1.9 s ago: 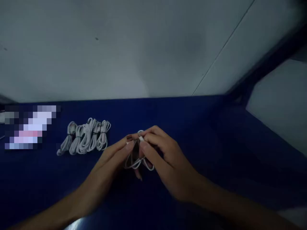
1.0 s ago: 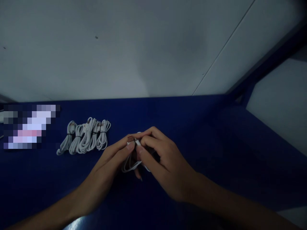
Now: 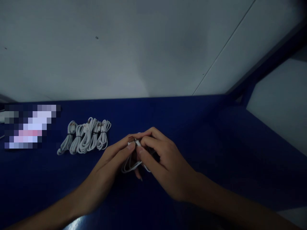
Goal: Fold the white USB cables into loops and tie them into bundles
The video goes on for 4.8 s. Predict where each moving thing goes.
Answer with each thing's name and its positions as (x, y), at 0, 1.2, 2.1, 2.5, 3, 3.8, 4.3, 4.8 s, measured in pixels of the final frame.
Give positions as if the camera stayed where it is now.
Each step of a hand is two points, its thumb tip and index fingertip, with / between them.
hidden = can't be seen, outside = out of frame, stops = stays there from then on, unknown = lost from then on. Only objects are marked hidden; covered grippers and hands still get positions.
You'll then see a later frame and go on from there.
loose white USB cable: (135, 158) (133, 165) (133, 165) (133, 165) (132, 164) (132, 166) stops
left hand: (136, 143)/(145, 135) (140, 145)/(151, 139) (139, 146)/(149, 138) (140, 145)/(150, 138) (140, 145)/(150, 138) (140, 146)/(149, 138) (141, 145)/(151, 140) (141, 145)/(151, 140)
right hand: (136, 147)/(139, 167) (136, 155)/(141, 171) (137, 152)/(139, 168) (137, 152)/(140, 169) (137, 153)/(140, 169) (136, 155)/(139, 170) stops

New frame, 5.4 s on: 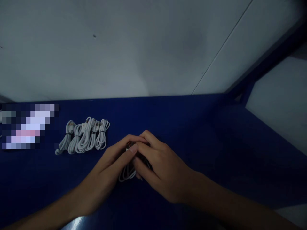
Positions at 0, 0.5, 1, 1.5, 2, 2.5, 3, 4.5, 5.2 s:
left hand: (140, 146)/(149, 142) (139, 147)/(150, 143) (141, 146)/(150, 144) (143, 146)/(151, 145) (144, 146)/(151, 144) (145, 147)/(152, 145) stops

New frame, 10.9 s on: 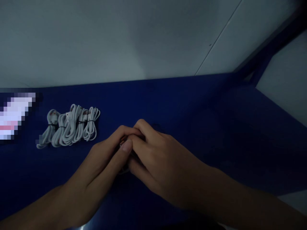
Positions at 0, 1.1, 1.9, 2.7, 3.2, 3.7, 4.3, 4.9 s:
left hand: (138, 139)/(149, 141) (138, 138)/(151, 142) (138, 138)/(152, 139) (138, 141)/(153, 143) (136, 139)/(154, 144) (139, 141)/(156, 144) (139, 141)/(153, 144) (139, 139)/(152, 143)

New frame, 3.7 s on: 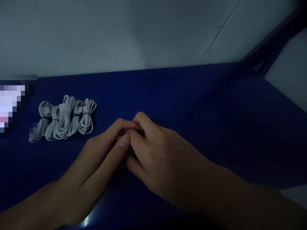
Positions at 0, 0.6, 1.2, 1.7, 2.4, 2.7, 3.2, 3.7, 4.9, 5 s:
left hand: (137, 136)/(156, 139) (136, 136)/(152, 139) (137, 133)/(151, 138) (136, 132)/(151, 137) (135, 134)/(151, 138) (136, 134)/(153, 139) (135, 134)/(150, 136) (136, 134)/(152, 137) stops
right hand: (132, 148)/(132, 153) (129, 149)/(133, 155) (128, 149)/(134, 158) (128, 149)/(132, 157) (130, 152)/(134, 159) (132, 154)/(135, 161) (130, 154)/(134, 158) (129, 153)/(134, 159) (134, 153)/(131, 156) (133, 152)/(130, 155)

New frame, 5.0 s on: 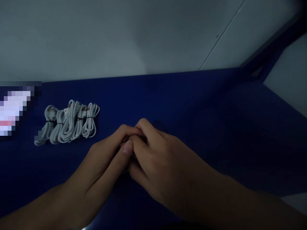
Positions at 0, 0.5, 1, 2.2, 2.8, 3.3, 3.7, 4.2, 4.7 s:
loose white USB cable: (126, 169) (125, 168) (125, 169) hidden (126, 168) (127, 158) (123, 144) (122, 145) (126, 145)
right hand: (135, 156)/(132, 159) (139, 155)/(133, 159) (138, 153)/(134, 160) (139, 154)/(136, 167) (134, 154)/(133, 162) (126, 139)/(125, 148) (124, 123)/(126, 143) (126, 135)/(132, 166) (136, 113)/(131, 146)

